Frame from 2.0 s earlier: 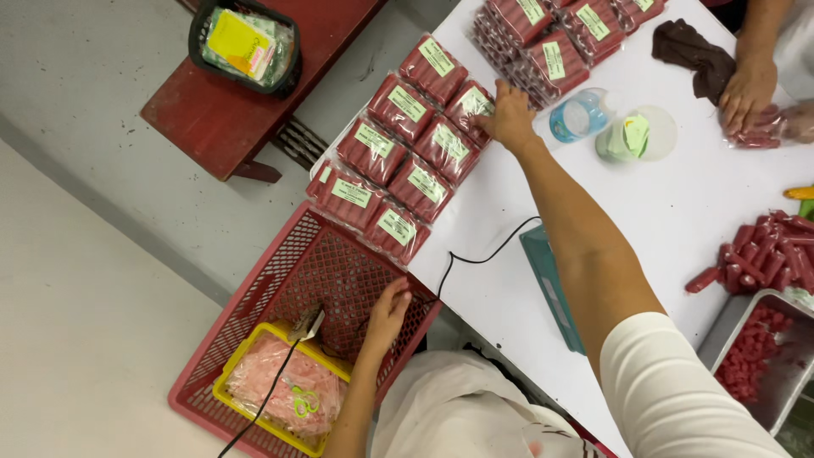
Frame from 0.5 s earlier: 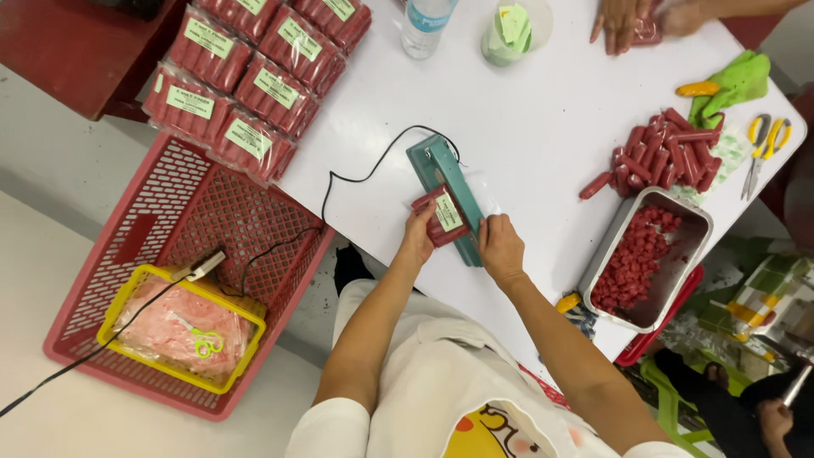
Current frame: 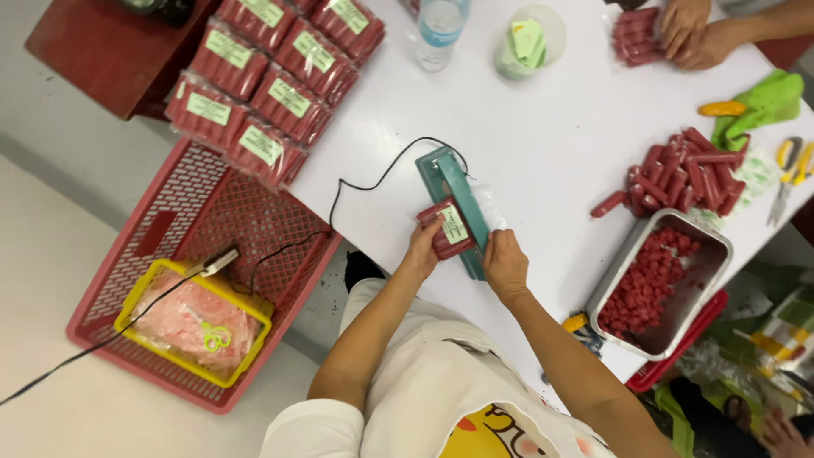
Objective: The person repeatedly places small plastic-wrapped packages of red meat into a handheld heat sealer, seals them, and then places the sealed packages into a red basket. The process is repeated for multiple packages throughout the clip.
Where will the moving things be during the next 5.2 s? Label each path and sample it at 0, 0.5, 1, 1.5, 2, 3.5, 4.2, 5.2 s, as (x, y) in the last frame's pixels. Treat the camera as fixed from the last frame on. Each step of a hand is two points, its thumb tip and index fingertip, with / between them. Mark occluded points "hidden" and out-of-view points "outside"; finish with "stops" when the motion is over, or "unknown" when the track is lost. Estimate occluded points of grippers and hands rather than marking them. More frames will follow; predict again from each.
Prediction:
teal heat sealer: (458, 210) (460, 206) (466, 207) (473, 216) (473, 216) (457, 204) (460, 208) (474, 222)
wrapped red sausage pack: (446, 228) (448, 224) (431, 237) (373, 216) (382, 216) (381, 213) (381, 213) hidden
wrapped red sausage pack: (348, 23) (348, 23) (348, 23) (348, 23) (369, 22) (448, 223) (438, 230) (382, 215)
left hand: (446, 211)/(439, 212) (448, 205)/(442, 208) (432, 224)/(428, 219) (374, 197)/(377, 195) (387, 227)/(381, 213) (440, 204)/(435, 206) (431, 221)/(427, 217) (381, 220)/(365, 218)
right hand: (490, 237)/(492, 241) (494, 235)/(495, 237) (496, 229)/(504, 222) (394, 170)/(398, 154) (372, 36)/outside (488, 234)/(491, 240) (498, 235)/(503, 241) (360, 40)/outside

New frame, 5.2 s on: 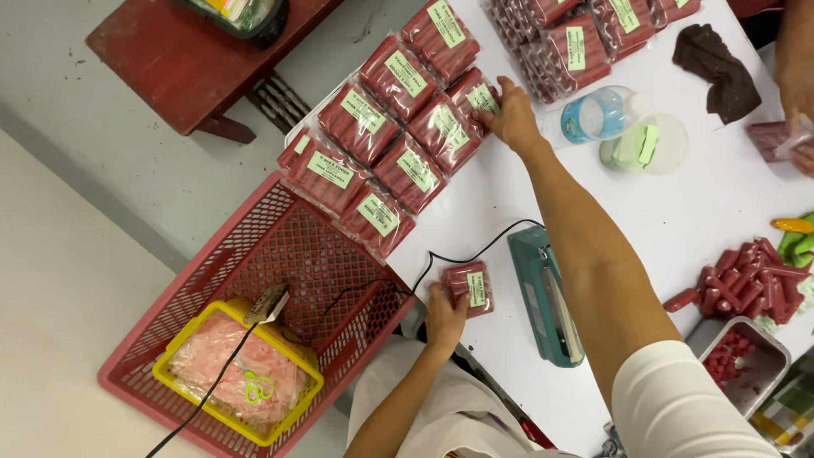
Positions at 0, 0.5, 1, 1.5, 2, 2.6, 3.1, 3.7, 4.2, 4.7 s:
wrapped red sausage pack: (476, 99) (528, 288) (509, 348) (532, 302) (524, 294) (492, 315) (467, 294) stops
wrapped red sausage pack: (446, 132) (446, 132) (446, 132) (446, 132) (446, 132) (446, 132) (440, 133) (529, 306) (522, 352) (529, 304)
left hand: (467, 294)/(445, 287) (519, 263)/(511, 255) (520, 329)/(508, 322) (529, 275)/(513, 276) (529, 285)/(509, 281) (483, 305)/(474, 294) (471, 299)/(439, 284) (521, 282)/(512, 267) (531, 336)/(518, 326) (528, 284)/(509, 280)
right hand: (474, 113)/(500, 78) (518, 295)/(529, 275) (579, 331)/(584, 325) (569, 322)/(569, 327) (572, 319)/(569, 324) (494, 313)/(499, 293) (453, 144)/(470, 120) (516, 317)/(524, 291) (579, 326)/(585, 329) (565, 317)/(568, 326)

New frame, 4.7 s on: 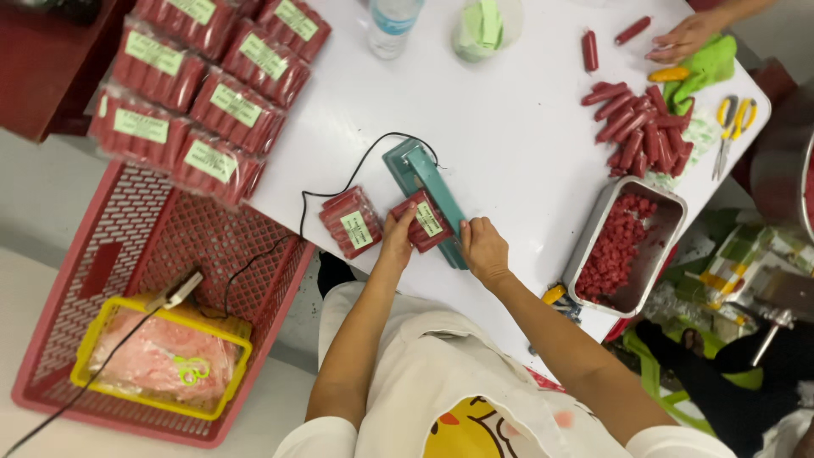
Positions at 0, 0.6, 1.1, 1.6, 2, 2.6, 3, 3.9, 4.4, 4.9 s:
wrapped red sausage pack: (424, 220) (419, 221) (369, 257) (361, 220) (352, 219) (352, 219) (352, 219) (352, 219) (352, 219) hidden
wrapped red sausage pack: (266, 64) (266, 64) (266, 64) (266, 64) (272, 61) (411, 275) (429, 234) (421, 224) (417, 274) (344, 217)
left hand: (417, 201)/(406, 204) (416, 212)/(407, 208) (349, 242)/(345, 239) (363, 226)/(331, 216) (336, 225)/(307, 217) (415, 261)/(404, 254) (433, 218)/(418, 219) (423, 207)/(410, 206) (408, 257)/(408, 246) (350, 236)/(323, 216)
right hand: (463, 224)/(471, 233) (472, 217)/(474, 231) (366, 248)/(373, 228) (329, 154)/(330, 128) (274, 76)/(297, 35) (468, 218)/(479, 213) (473, 221)/(478, 228) (459, 221)/(464, 227) (412, 262)/(428, 242) (358, 224)/(366, 209)

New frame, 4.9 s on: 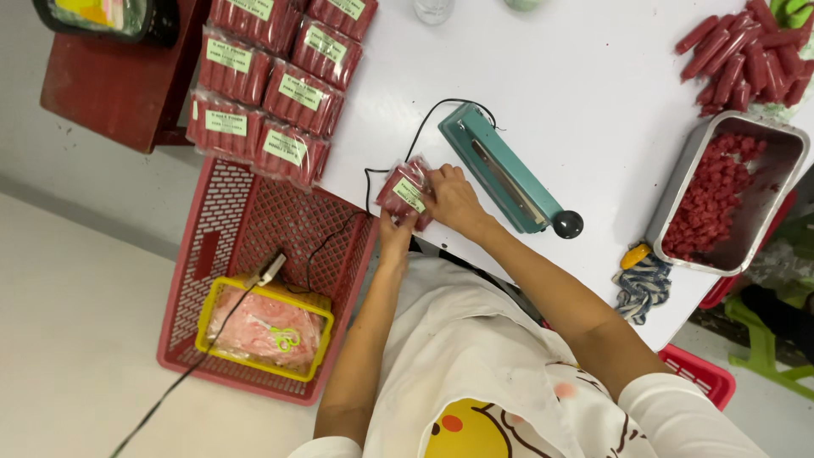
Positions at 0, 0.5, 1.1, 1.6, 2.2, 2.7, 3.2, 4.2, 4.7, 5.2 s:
wrapped red sausage pack: (410, 195) (408, 193) (513, 265) (660, 398) (673, 364) (681, 369) (672, 363) (704, 368) hidden hidden
wrapped red sausage pack: (342, 11) (342, 11) (342, 11) (342, 11) (342, 11) (342, 11) (342, 11) (342, 11) (342, 11) (392, 7)
bright red plastic basket: (693, 377) (693, 377) (693, 377) (693, 377) (693, 377) (612, 385) (585, 376) (592, 340) stops
left hand: (417, 213)/(389, 196) (408, 185)/(399, 184) (491, 249)/(494, 249) (649, 389)/(636, 388) (669, 360)/(645, 338) (680, 363)/(634, 332) (673, 370)/(638, 344) (549, 287)/(547, 293) (371, 176)/(384, 172) (374, 152)/(390, 146)
right hand: (424, 200)/(430, 185) (397, 181)/(427, 162) (494, 261)/(531, 248) (626, 380)/(632, 377) (658, 363)/(676, 358) (578, 424)/(581, 442) (570, 431)/(573, 443) (556, 331)/(556, 319) (400, 81)/(396, 73) (403, 26)/(415, 5)

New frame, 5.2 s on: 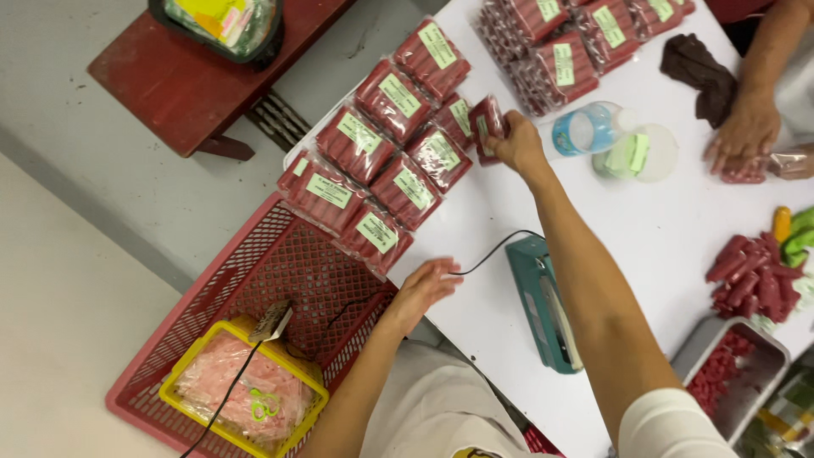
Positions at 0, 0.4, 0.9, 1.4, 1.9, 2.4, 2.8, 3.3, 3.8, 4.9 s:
teal heat sealer: (544, 303) (544, 303) (540, 298) (526, 289) (524, 290) (536, 292) (539, 304) (539, 304) (539, 304) (527, 291)
wrapped red sausage pack: (487, 130) (506, 303) (517, 315) (523, 306) (521, 304) (518, 311) (474, 307) (447, 299) (438, 288) (438, 288)
wrapped red sausage pack: (457, 118) (457, 118) (457, 118) (457, 118) (457, 118) (457, 118) (457, 118) (446, 114) (508, 293) (521, 305)
left hand: (440, 264)/(451, 258) (502, 283)/(499, 273) (516, 299)/(504, 290) (522, 289)/(510, 283) (519, 286)/(500, 281) (510, 308)/(503, 294) (475, 292)/(472, 282) (453, 311)/(432, 285) (498, 274)/(497, 264) (521, 287)/(509, 283)
right hand: (485, 144)/(500, 130) (508, 296)/(530, 296) (571, 330)/(582, 324) (555, 324)/(565, 317) (559, 321)/(563, 323) (583, 328)/(589, 328) (473, 306)/(485, 283) (441, 124)/(466, 93) (498, 297)/(514, 280) (566, 326)/(563, 333)

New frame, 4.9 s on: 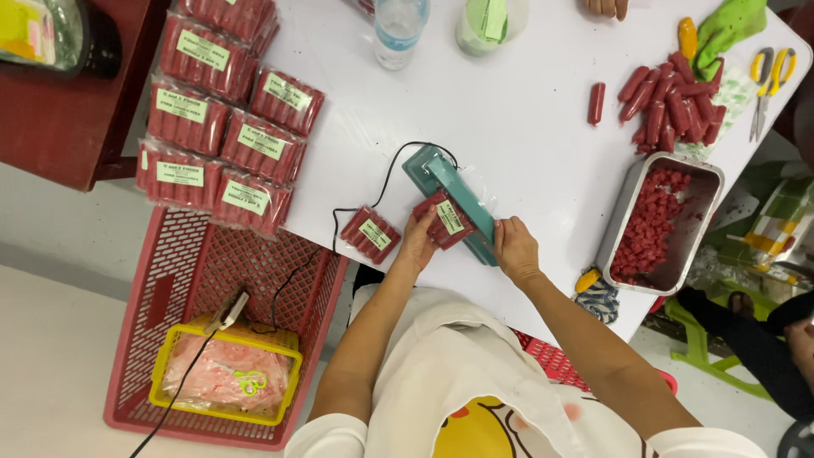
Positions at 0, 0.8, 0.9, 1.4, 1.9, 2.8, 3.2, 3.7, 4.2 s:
wrapped red sausage pack: (444, 219) (425, 245) (414, 251) (376, 239) (363, 237) stops
wrapped red sausage pack: (286, 99) (286, 99) (286, 99) (286, 99) (337, 111) (445, 223) (443, 222) (443, 217) (389, 255)
left hand: (437, 201)/(431, 202) (419, 239)/(415, 233) (414, 235)/(412, 229) (380, 243)/(353, 241) (370, 247)/(334, 238) (439, 208)/(434, 207) (437, 203)/(432, 209) (441, 208)/(429, 206) (373, 243)/(368, 239)
right hand: (496, 223)/(500, 231) (464, 233)/(468, 218) (409, 250)/(430, 231) (338, 156)/(337, 138) (335, 118)/(348, 104) (489, 227)/(502, 234) (491, 223)/(496, 231) (499, 219)/(501, 228) (387, 251)/(394, 232)

